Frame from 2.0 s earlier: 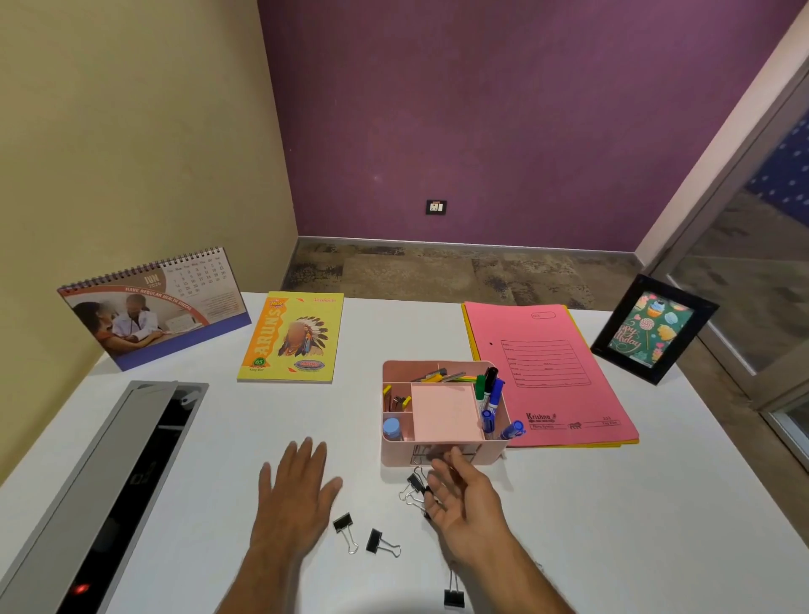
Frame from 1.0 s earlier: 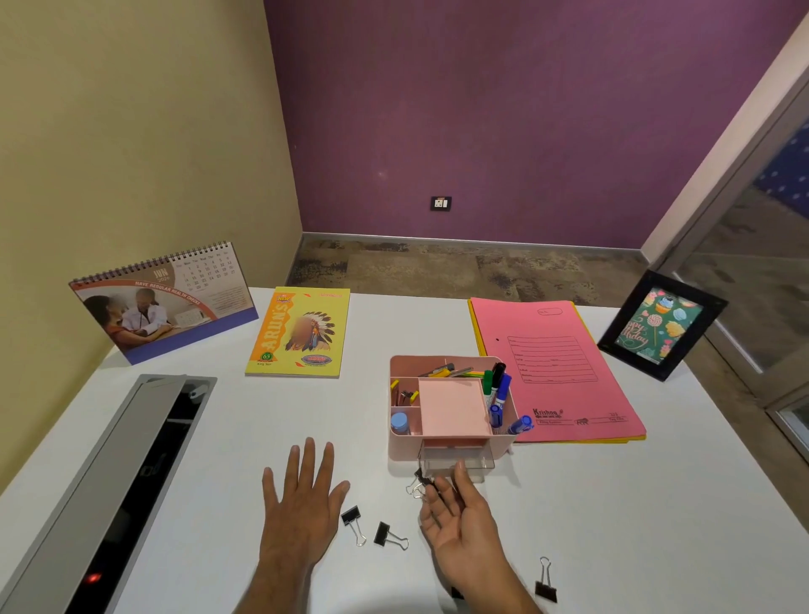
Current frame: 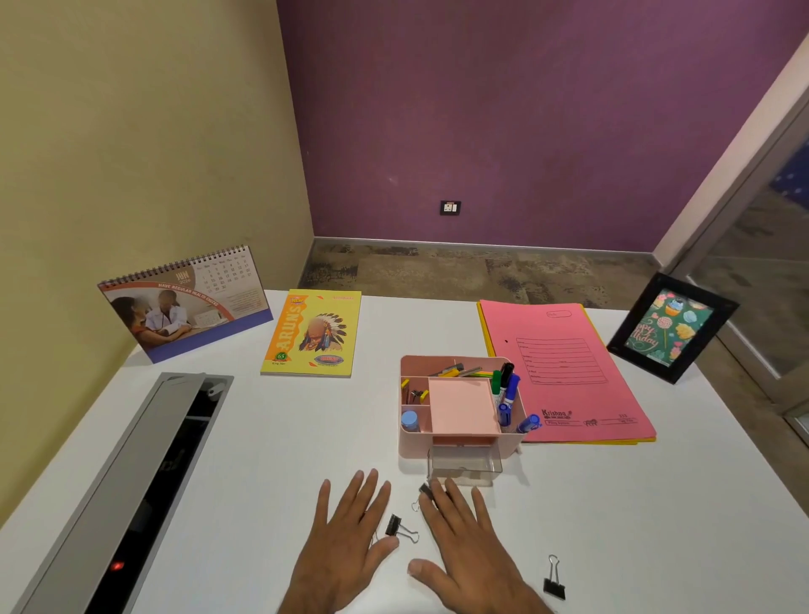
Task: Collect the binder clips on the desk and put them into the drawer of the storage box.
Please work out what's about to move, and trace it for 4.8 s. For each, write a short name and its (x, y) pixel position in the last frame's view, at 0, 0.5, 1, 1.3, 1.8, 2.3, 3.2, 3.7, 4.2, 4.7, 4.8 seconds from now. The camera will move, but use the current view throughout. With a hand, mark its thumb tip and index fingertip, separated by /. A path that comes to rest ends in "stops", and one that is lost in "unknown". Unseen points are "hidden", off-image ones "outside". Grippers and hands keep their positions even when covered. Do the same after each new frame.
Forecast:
black binder clip: hidden hidden hidden (408, 535) (410, 539) (416, 532) (473, 472) (481, 471) (474, 461) stops
black binder clip: (394, 525) (404, 538) (430, 566) outside stops
black binder clip: (426, 490) (430, 522) (430, 522) (430, 522) (430, 522) (430, 522) (432, 520) (419, 511) (438, 498) (459, 491) (505, 482)
black binder clip: (554, 587) hidden hidden hidden (486, 561) stops
left hand: (392, 540)/(382, 495) (410, 567)/(391, 506) (429, 565)/(413, 520) (413, 546)/(412, 502) (410, 558)/(423, 520) (426, 551)/(423, 540) (443, 515)/(436, 510) (416, 523)/(432, 501) (426, 508)/(442, 491) (451, 504)/(454, 481) (449, 515)/(450, 488)
right hand: (412, 563)/(425, 503) (493, 591)/(531, 544) (429, 599)/(467, 522) (440, 582)/(465, 515) (472, 568)/(478, 522) (455, 559)/(463, 517) (483, 472)/(467, 466) (488, 482)/(481, 464) (487, 462)/(476, 450) (471, 495)/(464, 477) (478, 480)/(472, 465)

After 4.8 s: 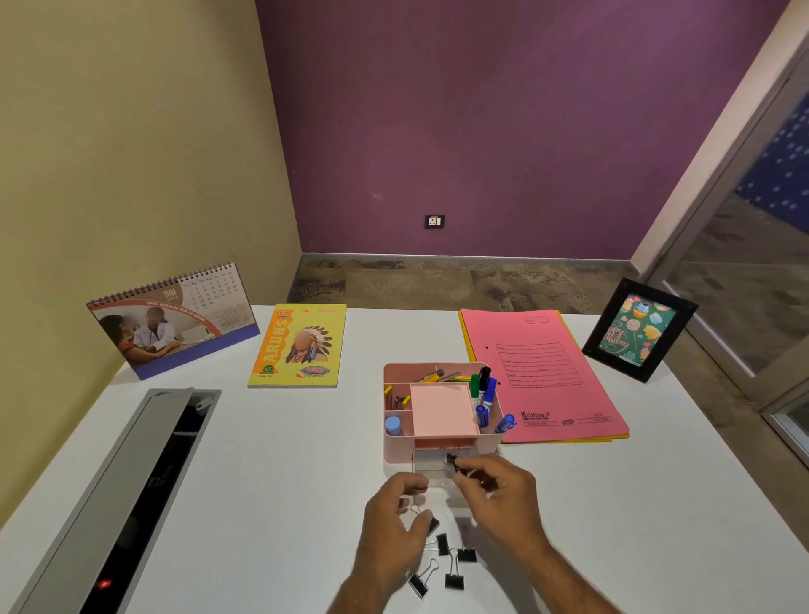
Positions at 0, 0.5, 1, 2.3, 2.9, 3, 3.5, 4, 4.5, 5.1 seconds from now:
black binder clip: (418, 585) (418, 585) (418, 585) (418, 585) (418, 585) (418, 585) (418, 585) (413, 581) (425, 555) (452, 532)
black binder clip: (482, 479) (452, 461) (455, 453) hidden hidden hidden hidden hidden hidden hidden
black binder clip: (432, 524) (424, 528) (415, 531) (437, 453) stops
black binder clip: (442, 544) (442, 544) (442, 544) (438, 539) (444, 510) (446, 494) (460, 458) (451, 462) (445, 468) (445, 468)
left hand: (431, 514)/(431, 488) (419, 534)/(430, 529) (421, 525)/(425, 522) (439, 549)/(436, 521) (449, 526)/(442, 506) (449, 515)/(446, 495) (439, 527)/(426, 481) (437, 579)/(417, 547) (443, 550)/(438, 518) (467, 529)/(452, 503)
right hand: (457, 479)/(451, 464) (454, 456)/(447, 451) (460, 491)/(451, 477) (445, 463)/(441, 454) (448, 487)/(446, 468) (448, 497)/(445, 475) (464, 465)/(460, 445) (460, 458)/(448, 452) (464, 486)/(460, 478) (470, 506)/(464, 496)

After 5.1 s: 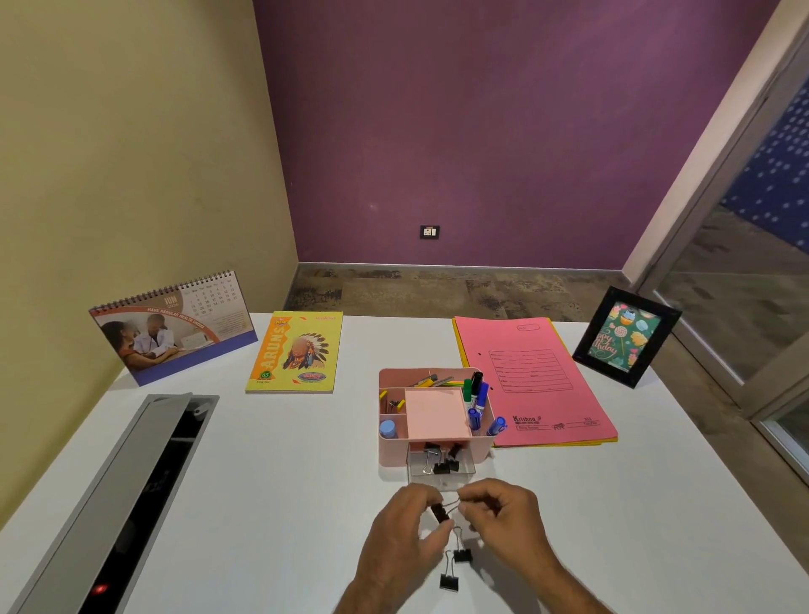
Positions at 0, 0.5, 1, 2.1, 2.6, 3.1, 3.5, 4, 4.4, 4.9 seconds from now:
black binder clip: (440, 511) (451, 455) hidden hidden hidden hidden hidden hidden hidden hidden
black binder clip: (449, 582) (448, 575) (440, 563) (460, 484) (448, 457) hidden hidden hidden hidden hidden
black binder clip: (461, 555) (461, 555) (461, 555) (461, 555) (456, 555) (450, 556) (460, 503) (440, 462) (430, 452) hidden
left hand: (459, 527)/(444, 502) (469, 582)/(441, 556) (440, 563)/(438, 535) (473, 534)/(445, 493) outside/(469, 584) (443, 550)/(455, 547) (467, 512)/(463, 505) (405, 540)/(379, 511) (404, 551)/(370, 502) (403, 548)/(369, 502)
right hand: (463, 506)/(456, 495) (463, 476)/(452, 466) (454, 476)/(445, 463) (475, 484)/(466, 481) (457, 484)/(448, 475) (471, 480)/(462, 472) (471, 495)/(460, 483) (453, 467)/(442, 461) (435, 468)/(428, 461) (452, 530)/(433, 504)

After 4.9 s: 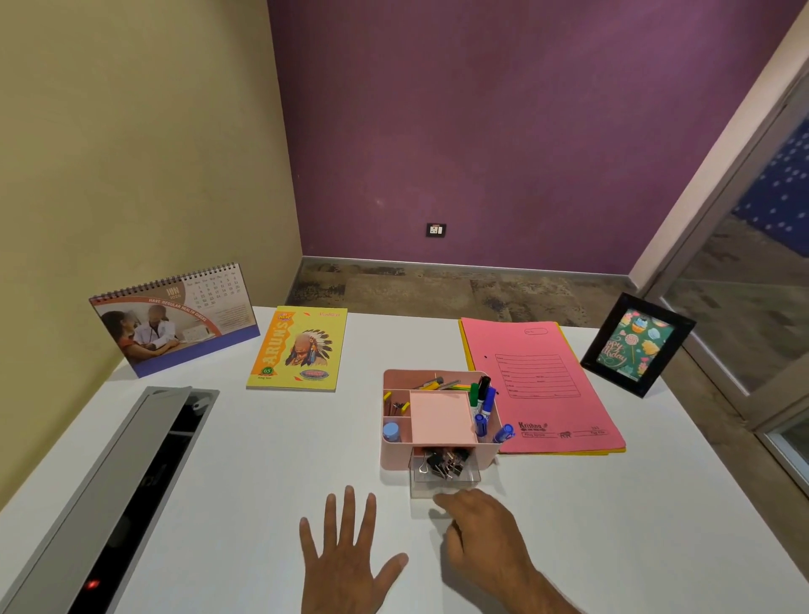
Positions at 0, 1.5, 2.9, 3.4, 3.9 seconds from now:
pink desk organizer: (441, 419) (441, 419) (418, 352) (409, 341) (408, 339)
left hand: (403, 555)/(369, 506) (386, 444)/(372, 432) (368, 349)/(366, 340) (364, 338)/(367, 331) (364, 339)/(358, 334)
right hand: (455, 540)/(436, 512) (518, 447)/(518, 438) (472, 371)/(468, 358) (460, 359)/(455, 348) (462, 357)/(458, 347)

